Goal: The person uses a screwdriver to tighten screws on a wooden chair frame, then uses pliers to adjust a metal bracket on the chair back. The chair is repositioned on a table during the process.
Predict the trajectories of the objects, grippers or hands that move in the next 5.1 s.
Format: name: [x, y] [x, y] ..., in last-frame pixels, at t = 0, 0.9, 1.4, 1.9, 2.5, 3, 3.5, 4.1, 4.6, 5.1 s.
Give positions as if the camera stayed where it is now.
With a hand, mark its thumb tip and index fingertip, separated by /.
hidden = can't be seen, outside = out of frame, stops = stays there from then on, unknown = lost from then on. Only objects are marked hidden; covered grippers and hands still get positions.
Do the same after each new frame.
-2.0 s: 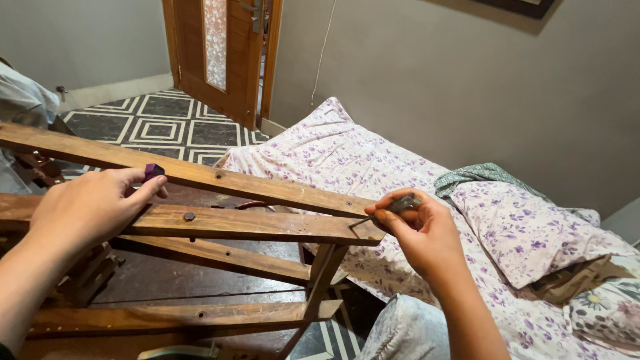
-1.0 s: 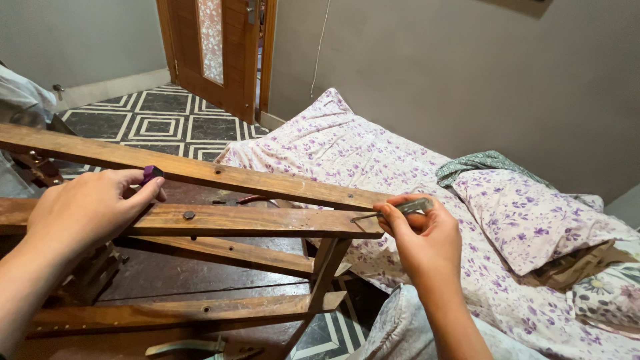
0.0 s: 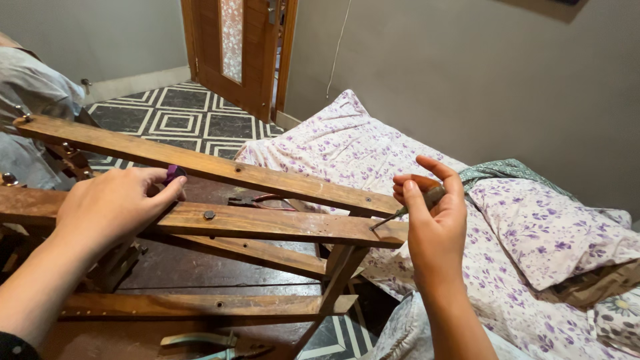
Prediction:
screwdriver with clear green handle: [412, 206] [399, 210] [395, 220] [391, 220] [391, 223] [382, 232] [383, 227] [398, 220] [382, 219] [378, 219]
left hand: [181, 185]/[167, 181] [186, 190]/[173, 183] [186, 191]/[171, 190] [191, 191]/[173, 188] [187, 196]/[172, 193] stops
right hand: [412, 182]/[419, 162] [416, 164]/[424, 190] [426, 163]/[428, 195] [450, 148]/[428, 194] [439, 151]/[427, 192] [459, 172]/[425, 203] [444, 164]/[422, 211] [458, 160]/[449, 200] [401, 140]/[423, 179] [399, 140]/[414, 183]

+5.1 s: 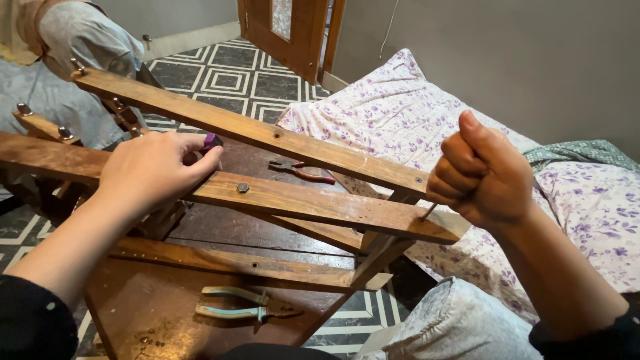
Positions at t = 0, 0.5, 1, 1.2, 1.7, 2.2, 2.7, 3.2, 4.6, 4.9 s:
screwdriver with clear green handle: [434, 206] [435, 210] [439, 212] [435, 211] [476, 213] [510, 244] [435, 194] [362, 145] [352, 133] [362, 139]
left hand: [220, 155]/[210, 154] [218, 156]/[205, 154] [217, 159]/[205, 152] [217, 158]/[204, 154] [216, 157]/[204, 153] [214, 153]/[206, 143] [202, 170]/[180, 168] [205, 165]/[177, 135] [292, 151]/[265, 148] [291, 153]/[265, 146]
right hand: [475, 111]/[488, 167] [503, 115]/[482, 176] [506, 122]/[502, 183] [495, 124]/[495, 189] [551, 167]/[534, 192] [559, 208]/[572, 205] [396, 180]/[381, 193] [350, 133]/[328, 116] [359, 114]/[345, 105] [366, 123]/[353, 110]

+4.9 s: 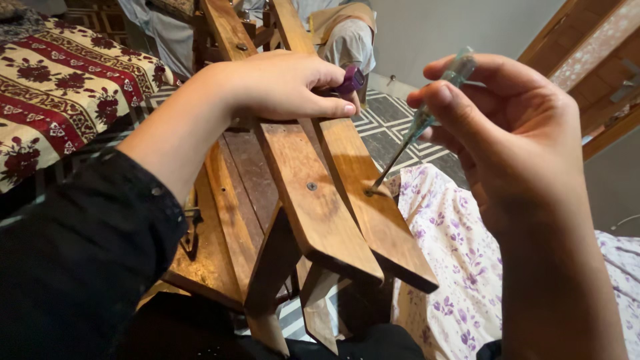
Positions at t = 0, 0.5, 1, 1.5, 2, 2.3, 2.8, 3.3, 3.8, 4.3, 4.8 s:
screwdriver with clear green handle: [423, 120] [408, 109] [400, 109] [398, 111] [393, 115] [391, 115] [389, 114] [404, 103] [414, 105] [421, 108] [411, 106]
left hand: [350, 114]/[341, 102] [349, 111]/[348, 106] [349, 110]/[347, 106] [343, 108]/[349, 103] [436, 79]/[418, 48] [427, 69]/[427, 54] [415, 61]/[427, 52] [365, 69]/[378, 65] [351, 91]/[342, 90] [344, 90]/[342, 91] [342, 92]/[336, 93]
right hand: [440, 90]/[438, 70] [419, 81]/[418, 55] [403, 82]/[400, 69] [397, 91]/[383, 74] [406, 91]/[383, 74] [406, 91]/[389, 72] [385, 83]/[381, 69] [408, 92]/[379, 73] [414, 98]/[395, 79] [414, 105]/[402, 89] [405, 105]/[398, 92]

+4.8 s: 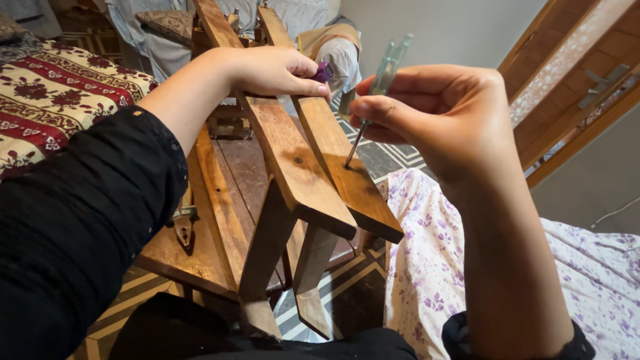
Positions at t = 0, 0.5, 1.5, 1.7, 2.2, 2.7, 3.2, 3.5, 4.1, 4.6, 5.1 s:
screwdriver with clear green handle: [377, 97] [387, 103] [370, 100] [372, 100] [368, 95] [356, 88] [351, 83] [359, 86] [351, 88] stops
left hand: [324, 95]/[319, 97] [322, 95]/[326, 98] [312, 91]/[307, 89] [311, 90]/[312, 90] [311, 88]/[304, 86] [305, 86]/[296, 84] [306, 87]/[304, 83] stops
right hand: [372, 95]/[366, 86] [378, 101]/[378, 91] [362, 99]/[353, 87] [366, 99]/[353, 86] [359, 95]/[346, 84] [338, 86]/[349, 91] [343, 97]/[334, 61] [337, 98]/[362, 75] [334, 91]/[347, 79] [335, 96]/[334, 91] [335, 97]/[347, 105]

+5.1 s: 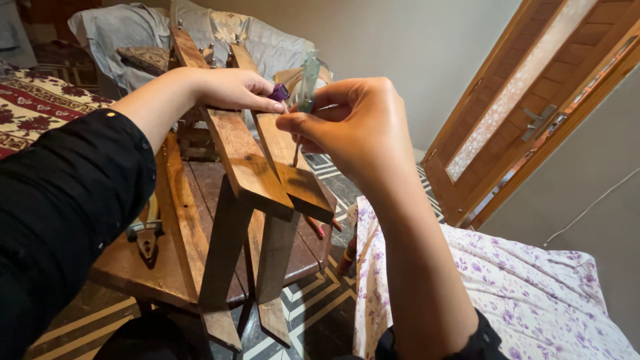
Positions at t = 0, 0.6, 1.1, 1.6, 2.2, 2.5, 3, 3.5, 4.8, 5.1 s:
screwdriver with clear green handle: [305, 105] [289, 97] [275, 97] [269, 95] [280, 103] [271, 98] [294, 105] [283, 118] [257, 116] [274, 120]
right hand: [291, 115]/[303, 122] [270, 100]/[259, 80] [264, 104]/[259, 90] [257, 103]/[251, 87] [268, 116]/[261, 101] [262, 109]/[256, 91] [274, 127]/[281, 96] [295, 129]/[269, 112] [265, 123]/[269, 101] [284, 121]/[291, 116]

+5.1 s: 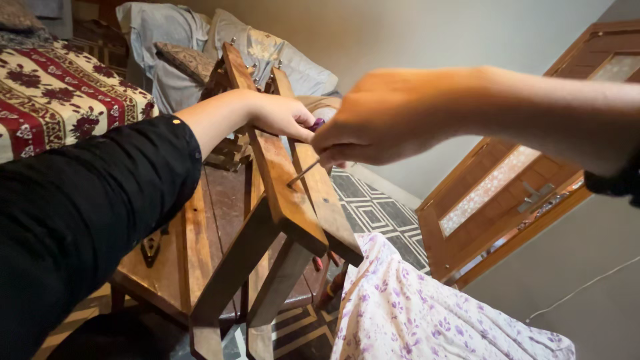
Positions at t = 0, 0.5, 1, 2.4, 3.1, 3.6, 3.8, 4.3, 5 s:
screwdriver with clear green handle: [320, 159] [325, 163] [321, 170] [330, 176] [315, 170] [304, 158] [312, 160] [321, 154] [321, 151]
left hand: [315, 141]/[304, 140] [317, 142]/[304, 142] [315, 141]/[304, 140] [318, 143]/[309, 142] [316, 143]/[310, 141] [313, 137]/[320, 135] [312, 140]/[310, 140] stops
right hand: [330, 163]/[334, 158] [332, 174]/[331, 160] [325, 179]/[343, 172] [333, 176]/[334, 197] [320, 170]/[326, 183] [297, 159]/[311, 174] [307, 159]/[323, 179] [315, 160]/[306, 170] [322, 162]/[313, 163]

